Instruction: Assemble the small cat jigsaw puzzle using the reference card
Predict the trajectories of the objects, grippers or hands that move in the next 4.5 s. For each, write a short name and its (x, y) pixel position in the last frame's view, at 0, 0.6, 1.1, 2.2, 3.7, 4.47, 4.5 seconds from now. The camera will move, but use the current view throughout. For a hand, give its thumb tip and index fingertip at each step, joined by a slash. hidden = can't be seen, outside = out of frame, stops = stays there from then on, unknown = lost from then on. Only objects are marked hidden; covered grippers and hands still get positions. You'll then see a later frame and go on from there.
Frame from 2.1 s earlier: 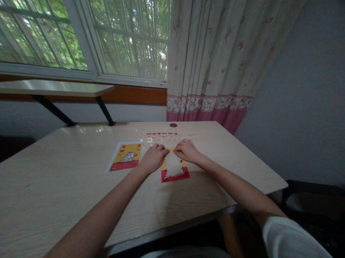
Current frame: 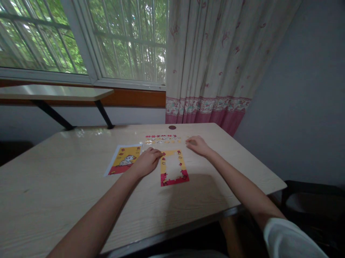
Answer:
small yellow puzzle piece: hidden (191, 143) (192, 145) (170, 151) (176, 152) stops
left hand: (158, 158)/(165, 155) (159, 157)/(165, 156) (159, 158)/(164, 156) (169, 154)/(169, 157) (160, 156)/(161, 155) stops
right hand: (187, 145)/(186, 143) (191, 144)/(190, 144) (193, 147)/(191, 146) (170, 153)/(169, 150) (177, 153)/(176, 152) stops

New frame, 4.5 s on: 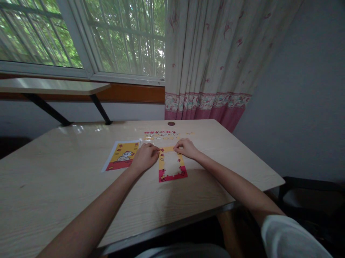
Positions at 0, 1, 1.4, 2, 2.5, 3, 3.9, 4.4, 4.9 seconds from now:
right hand: (175, 149)/(175, 150) (176, 150)/(170, 151) (173, 152)/(170, 152) (177, 150)/(170, 150) (182, 146)/(177, 147) (204, 137)/(201, 136) (195, 136)/(194, 133) (182, 143)/(179, 139) (176, 139)/(172, 134)

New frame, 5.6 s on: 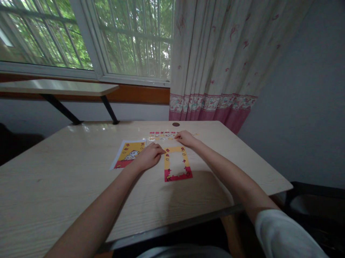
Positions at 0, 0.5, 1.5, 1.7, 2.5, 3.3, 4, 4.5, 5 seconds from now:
small yellow puzzle piece: (176, 138) (176, 138) (180, 142) (179, 142) (171, 149) (181, 139) (178, 139) stops
left hand: (160, 154)/(166, 154) (160, 154)/(166, 154) (161, 154)/(166, 153) (164, 152)/(169, 152) (168, 148)/(169, 150) (160, 149)/(161, 151) stops
right hand: (177, 140)/(175, 139) (178, 140)/(175, 139) (181, 142)/(182, 140) (180, 143)/(182, 142) (172, 149)/(174, 148) (182, 139)/(182, 139) (180, 137)/(179, 137) (178, 134)/(177, 134) (163, 136)/(164, 135)

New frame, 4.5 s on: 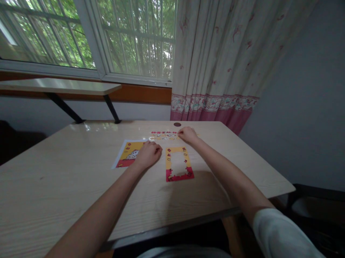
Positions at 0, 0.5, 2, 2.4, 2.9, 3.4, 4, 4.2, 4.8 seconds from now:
small yellow puzzle piece: (164, 136) (164, 136) (175, 148) (175, 147) (173, 153) (187, 138) stops
left hand: (161, 150)/(161, 152) (160, 149)/(161, 152) (171, 150)/(173, 151) (172, 149)/(174, 150) (160, 148)/(162, 149) stops
right hand: (179, 134)/(178, 134) (165, 136)/(165, 134) (177, 149)/(177, 145) (176, 150)/(176, 145) (173, 156)/(172, 154) (187, 139)/(186, 137) (190, 140)/(189, 138) (196, 137)/(194, 135) (200, 136)/(199, 135)

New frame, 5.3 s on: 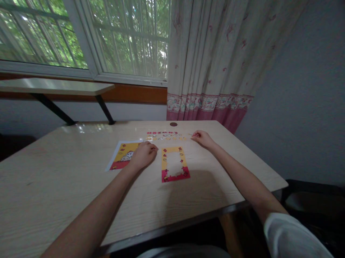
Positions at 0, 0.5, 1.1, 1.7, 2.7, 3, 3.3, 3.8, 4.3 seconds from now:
small yellow puzzle piece: (191, 135) (170, 150) (170, 149) (169, 153) (169, 151) (169, 150) (187, 136) (191, 138) hidden
left hand: (156, 149)/(157, 151) (168, 151)/(169, 152) (167, 148)/(168, 151) (160, 152)/(163, 153) (164, 152)/(166, 152) (162, 150)/(165, 152) (158, 151)/(160, 147) (158, 152)/(159, 150) (159, 152)/(159, 150)
right hand: (192, 138)/(192, 137) (172, 150)/(171, 149) (173, 147)/(173, 147) (172, 153)/(171, 153) (172, 151)/(172, 151) (173, 149)/(174, 149) (190, 135)/(189, 136) (194, 137)/(193, 138) (191, 137)/(189, 136)

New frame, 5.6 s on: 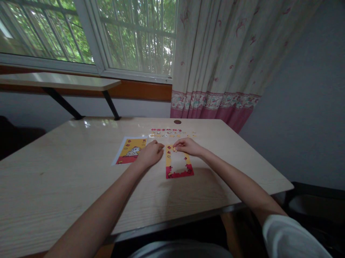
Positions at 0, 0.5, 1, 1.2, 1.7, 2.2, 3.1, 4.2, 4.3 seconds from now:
small yellow puzzle piece: (175, 148) (172, 150) (172, 150) (174, 147) (171, 149) (172, 150) (171, 150) (195, 132) (194, 133)
right hand: (175, 149)/(173, 148) (173, 150)/(171, 149) (174, 149)/(171, 148) (175, 147)/(172, 146) (172, 149)/(168, 149) (172, 150)/(171, 148) (173, 152)/(170, 150) (197, 131)/(196, 130) (198, 131)/(198, 130)

